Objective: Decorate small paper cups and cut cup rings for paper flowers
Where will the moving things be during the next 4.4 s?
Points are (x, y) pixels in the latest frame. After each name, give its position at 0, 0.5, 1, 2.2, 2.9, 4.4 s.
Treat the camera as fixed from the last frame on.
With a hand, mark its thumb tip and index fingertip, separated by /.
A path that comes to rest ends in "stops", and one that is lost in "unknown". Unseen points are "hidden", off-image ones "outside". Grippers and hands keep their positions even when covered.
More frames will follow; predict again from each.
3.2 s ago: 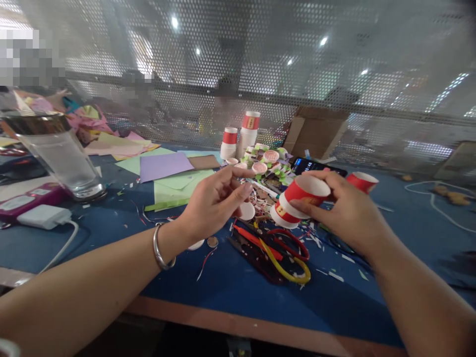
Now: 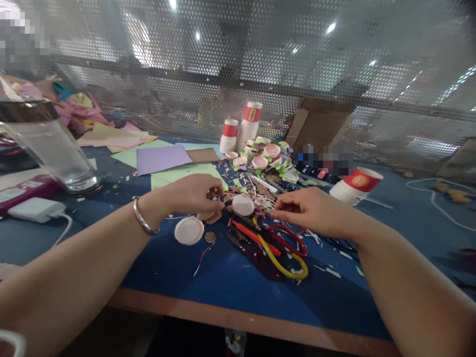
white paper cup base: (243, 205) (231, 186) (222, 178) (225, 164) (248, 178) (233, 162)
scissors with yellow and red handles: (281, 247) (281, 247) (299, 252) stops
left hand: (225, 206)/(221, 198) (223, 178)/(230, 175) (217, 177)/(222, 160) (226, 161)/(224, 164) (250, 177)/(249, 173) (234, 166)/(236, 160)
right hand: (269, 215)/(281, 221) (273, 235)/(272, 235) (294, 237)/(294, 235) (252, 231)/(258, 237) (279, 187)/(273, 186) (248, 256)/(250, 252)

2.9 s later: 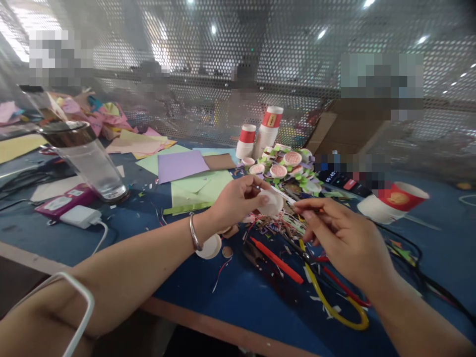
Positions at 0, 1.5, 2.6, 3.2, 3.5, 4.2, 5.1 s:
white paper cup base: (270, 203) (254, 183) (266, 192) (267, 190) (265, 191) (273, 198) (274, 204)
dark-handled snips: (270, 277) (268, 269) (294, 229) (304, 226) (300, 225) (299, 212) (300, 215)
left hand: (271, 197)/(269, 192) (253, 183)/(256, 176) (266, 192)/(272, 189) (271, 193)/(270, 186) (269, 200)/(275, 175) (270, 212)/(289, 179) (271, 214)/(295, 189)
right hand: (303, 212)/(295, 208) (266, 279)/(268, 274) (288, 220)/(290, 224) (296, 204)/(300, 221) (292, 208)/(291, 219) (285, 215)/(287, 222) (283, 220)/(283, 224)

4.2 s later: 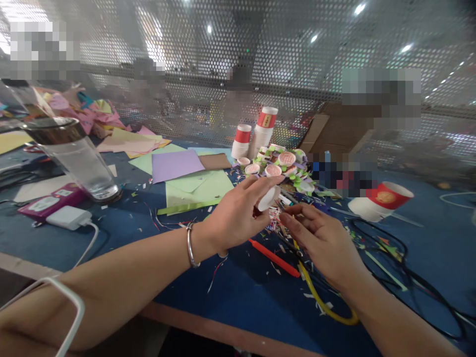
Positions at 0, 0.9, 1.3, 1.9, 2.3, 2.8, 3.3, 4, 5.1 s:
white paper cup base: (268, 197) (269, 203) (270, 200) (268, 200) (270, 204) (270, 206) (271, 206) (269, 197) (275, 215)
dark-handled snips: (293, 211) (294, 214) (293, 214) (292, 215) (295, 216) (294, 216) (295, 216) (296, 214) (307, 215)
left hand: (265, 211)/(284, 178) (266, 213)/(290, 188) (267, 214)/(286, 191) (263, 214)/(283, 191) (263, 216)/(287, 195) (262, 220)/(285, 201) (269, 223)/(286, 200) (267, 204)/(277, 191) (281, 225)/(271, 211)
right hand: (280, 214)/(281, 221) (278, 219)/(278, 223) (278, 219)/(278, 221) (282, 218)/(281, 221) (283, 217)/(282, 220) (283, 219)/(281, 223) (283, 219)/(281, 223) (284, 218)/(283, 225) (290, 216)/(291, 221)

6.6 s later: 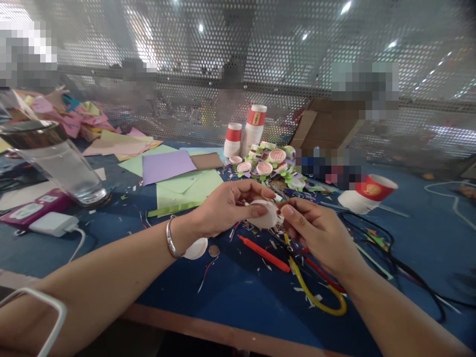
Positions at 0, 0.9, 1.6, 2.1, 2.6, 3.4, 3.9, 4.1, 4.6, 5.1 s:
white paper cup base: (263, 213) (265, 211) (267, 214) (265, 216) (262, 214) (266, 207) (277, 207) (280, 206) (259, 204) (253, 215)
dark-handled snips: (292, 209) (293, 223) (296, 225) (295, 207) (291, 214) (294, 204) (297, 203) (299, 204) (289, 214) (284, 220)
left hand: (273, 212)/(272, 198) (273, 215)/(257, 203) (269, 216)/(253, 210) (272, 213)/(258, 197) (273, 215)/(261, 197) (267, 220)/(268, 196) (276, 217)/(276, 195) (278, 201)/(274, 206) (267, 190)/(252, 200) (270, 208)/(251, 212)
right hand: (278, 206)/(280, 221) (273, 223)/(278, 232) (277, 225)/(287, 238) (286, 208)/(295, 228) (275, 218)/(292, 236) (283, 208)/(288, 220) (283, 208)/(286, 216) (285, 208)/(286, 215) (273, 216)/(281, 227) (266, 223)/(280, 239)

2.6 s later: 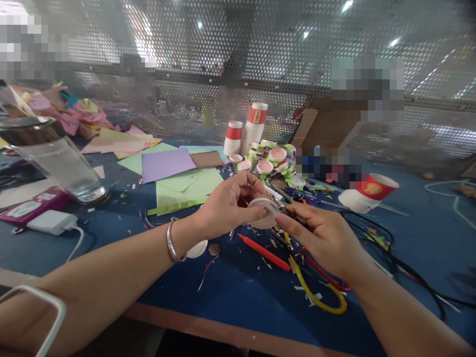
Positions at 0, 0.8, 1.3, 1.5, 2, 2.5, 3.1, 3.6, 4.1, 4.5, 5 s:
white paper cup base: (263, 212) (267, 206) (278, 205) (281, 205) (260, 203) (254, 214) (254, 216) (263, 209) (262, 207) (261, 211) (259, 213)
dark-handled snips: (292, 213) (295, 203) (298, 201) (300, 203) (289, 213) (285, 219) (284, 221) (286, 216) stops
left hand: (274, 213)/(262, 196) (268, 219)/(269, 194) (278, 216)/(277, 193) (279, 200)/(275, 205) (268, 188)/(252, 198) (271, 207)/(252, 210) (270, 209)/(256, 214) (278, 214)/(275, 206) (262, 228)/(280, 202) (263, 233)/(283, 206) (259, 234)/(281, 207)
right hand: (276, 216)/(293, 235) (284, 207)/(289, 219) (284, 207)/(287, 215) (287, 206)/(287, 214) (274, 215)/(282, 226) (267, 222)/(281, 238) (268, 223)/(290, 242) (270, 220)/(274, 233) (269, 221)/(270, 228) (270, 220)/(274, 233) (270, 222)/(274, 238)

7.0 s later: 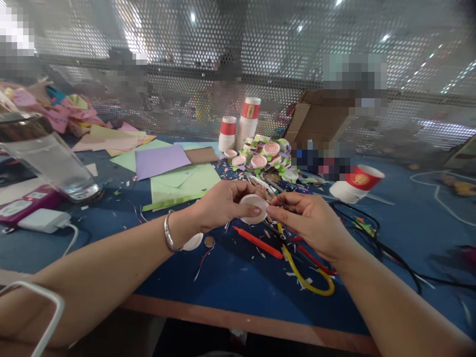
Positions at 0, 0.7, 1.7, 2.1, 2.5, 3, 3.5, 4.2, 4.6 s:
white paper cup base: (254, 208) (251, 219) (263, 209) (259, 200) (260, 204) (262, 208) (261, 208) stops
dark-handled snips: (282, 203) (280, 205) (292, 199) (288, 204) (288, 207) (291, 210) (289, 210) (285, 209) (286, 205)
left hand: (267, 214)/(264, 201) (266, 217)/(258, 208) (266, 207)/(266, 205) (265, 196)/(253, 190) (265, 205)/(253, 202) (267, 207)/(255, 208) (268, 206)/(254, 201) stops
right hand: (263, 210)/(266, 213) (260, 217)/(268, 217) (273, 204)/(277, 209) (270, 205)/(274, 213) (269, 207)/(276, 218) (271, 212)/(274, 221) (270, 208)/(281, 225) (268, 208)/(278, 226) (269, 207)/(285, 229)

